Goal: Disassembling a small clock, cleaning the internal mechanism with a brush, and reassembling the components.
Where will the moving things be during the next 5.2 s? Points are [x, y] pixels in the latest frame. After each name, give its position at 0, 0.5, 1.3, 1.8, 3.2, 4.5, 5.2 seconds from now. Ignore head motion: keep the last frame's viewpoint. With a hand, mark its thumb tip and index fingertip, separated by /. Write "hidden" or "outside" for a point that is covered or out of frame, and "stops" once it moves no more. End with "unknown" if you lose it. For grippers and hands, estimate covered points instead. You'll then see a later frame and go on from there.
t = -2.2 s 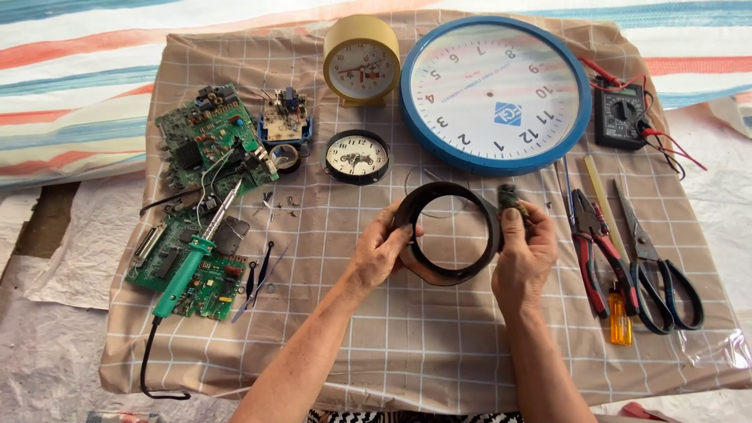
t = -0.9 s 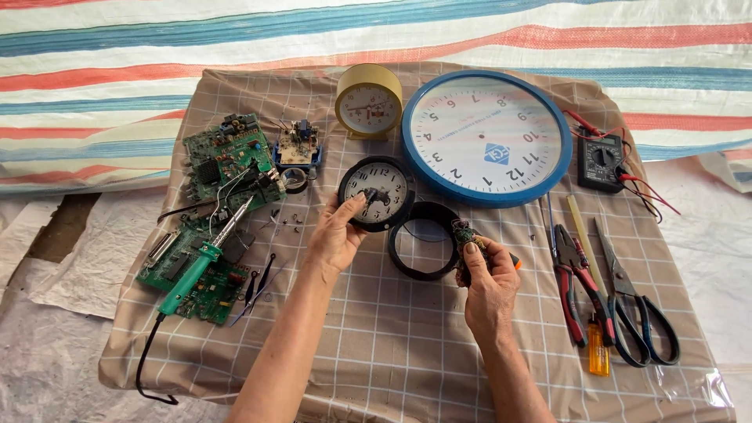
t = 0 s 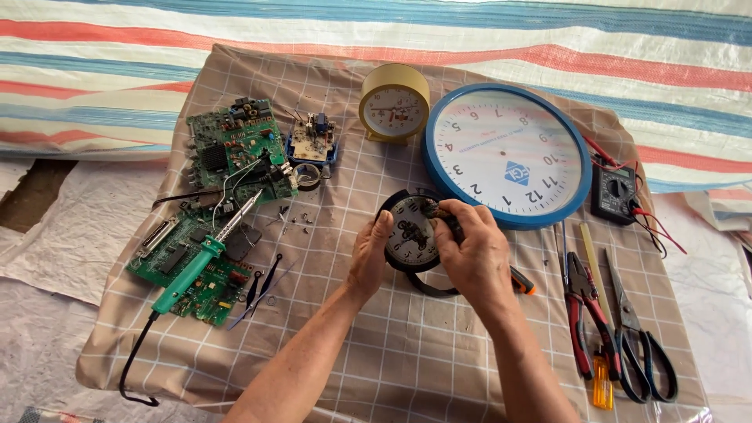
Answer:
dark multicolored cloth brush: [447, 222] [426, 239] [471, 230] [467, 235] [441, 249] [424, 259] [447, 248]
left hand: [389, 210]/[407, 215] [408, 219]/[420, 215] [394, 205]/[399, 192] [394, 210]/[402, 197] [396, 213]/[400, 202] [402, 216]/[408, 202] [404, 216]/[408, 201]
right hand: [435, 223]/[441, 203] [414, 242]/[415, 221] [455, 236]/[459, 218] [451, 236]/[454, 221] [434, 254]/[432, 234] [416, 266]/[410, 252] [446, 253]/[444, 240]

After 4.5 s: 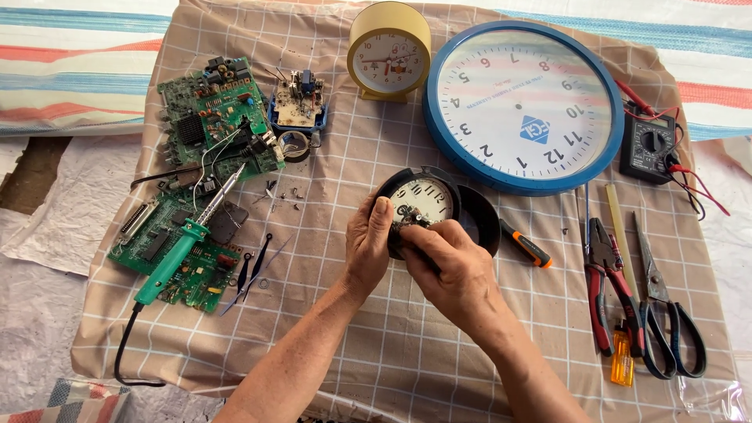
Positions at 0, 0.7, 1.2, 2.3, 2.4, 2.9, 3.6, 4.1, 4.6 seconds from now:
small clock dial with black mechanism backing: [418, 211] [413, 213] [428, 230] [415, 217] [411, 213] [415, 215] [432, 234] [432, 228] [415, 216]
dark multicolored cloth brush: [418, 240] [446, 225] [430, 236] [452, 228] [436, 248] [464, 245] [453, 231] [421, 249] [453, 241]
left hand: [392, 192]/[401, 174] [393, 192]/[400, 173] [409, 205]/[426, 191] [391, 195]/[407, 177] [380, 191]/[397, 174] [388, 192]/[400, 173] [408, 212]/[423, 192] [405, 207]/[425, 189] [388, 195]/[403, 175]
right hand: [410, 248]/[402, 233] [445, 231]/[442, 216] [420, 234]/[415, 220] [447, 231]/[446, 216] [428, 253]/[423, 236] [446, 253]/[440, 236] [443, 227]/[446, 208] [409, 250]/[404, 232] [447, 243]/[443, 224]

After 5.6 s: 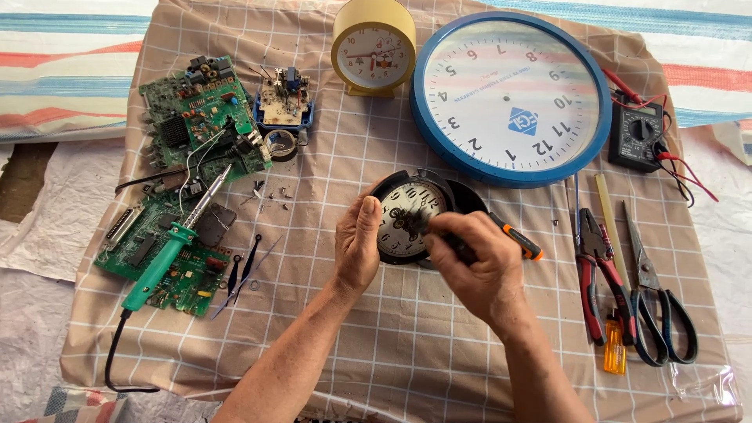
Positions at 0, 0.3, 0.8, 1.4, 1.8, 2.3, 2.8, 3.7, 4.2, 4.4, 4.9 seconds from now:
small clock dial with black mechanism backing: [411, 217] [412, 218] [421, 231] [404, 212] [419, 230] [395, 201] [407, 202] [378, 200] [402, 217] stops
dark multicolored cloth brush: [448, 237] [459, 237] [434, 232] [425, 249] [454, 227] [487, 204] [477, 212] [544, 221] [479, 218] [467, 226] [452, 242]
left hand: [382, 194]/[397, 174] [385, 197]/[399, 175] [396, 206]/[416, 189] [372, 191]/[391, 171] [394, 205]/[411, 188] [340, 187]/[370, 170] [352, 186]/[379, 164] [313, 174]/[371, 145] [341, 185]/[402, 165] [338, 187]/[387, 159] [340, 186]/[386, 157]
right hand: [427, 239]/[427, 222] [437, 243]/[435, 223] [425, 232]/[428, 213] [418, 254]/[411, 238] [443, 221]/[446, 202] [496, 196]/[494, 183] [436, 237]/[451, 228] [491, 199]/[530, 189] [465, 216]/[468, 206] [455, 220]/[457, 210] [437, 233]/[440, 219]

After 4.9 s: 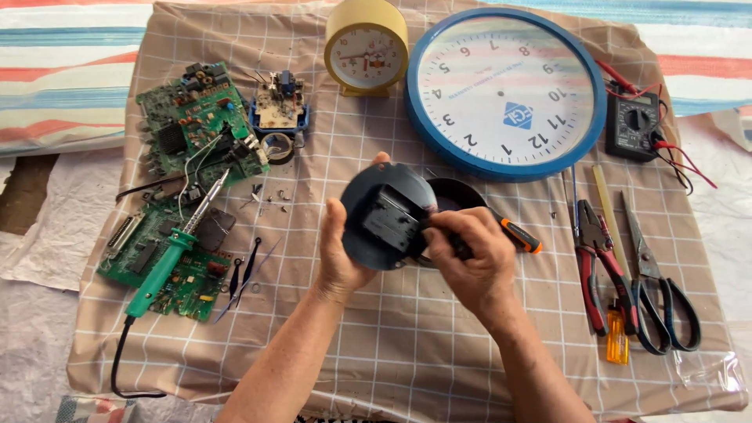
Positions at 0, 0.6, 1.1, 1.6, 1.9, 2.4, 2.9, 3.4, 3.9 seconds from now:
small clock dial with black mechanism backing: [388, 216] [413, 253] [404, 236] [409, 238] [413, 241] [415, 247] [414, 246] [417, 253] [429, 257]
dark multicolored cloth brush: [444, 239] [460, 232] [472, 241] [458, 250] [458, 245] [464, 246] [466, 245] [473, 246] [496, 241]
left hand: [330, 188]/[376, 157] [374, 223]/[440, 202] [352, 215]/[422, 180] [375, 240]/[428, 188] [389, 252]/[433, 191] [393, 263]/[431, 196] [387, 257]/[433, 196] [407, 273]/[443, 209] [409, 278]/[440, 214]
right hand: [430, 230]/[431, 216] [448, 230]/[447, 215] [456, 243]/[454, 231] [442, 247]/[437, 239] [440, 238]/[443, 230] [445, 240]/[450, 235] [440, 238]/[446, 229] [449, 239]/[448, 231] [486, 233]/[483, 224]

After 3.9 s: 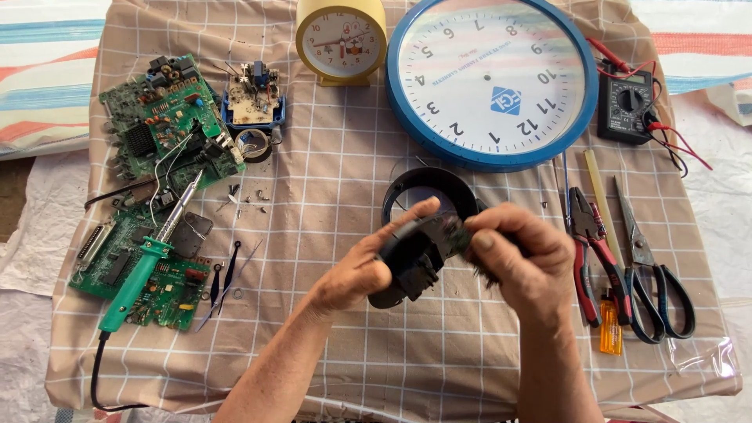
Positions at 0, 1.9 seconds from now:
small clock dial with black mechanism backing: [412, 260] [336, 224]
dark multicolored cloth brush: [482, 242] [408, 350]
left hand: [390, 285]/[424, 211] [333, 211]/[348, 178]
right hand: [471, 234]/[469, 224] [398, 362]/[416, 324]

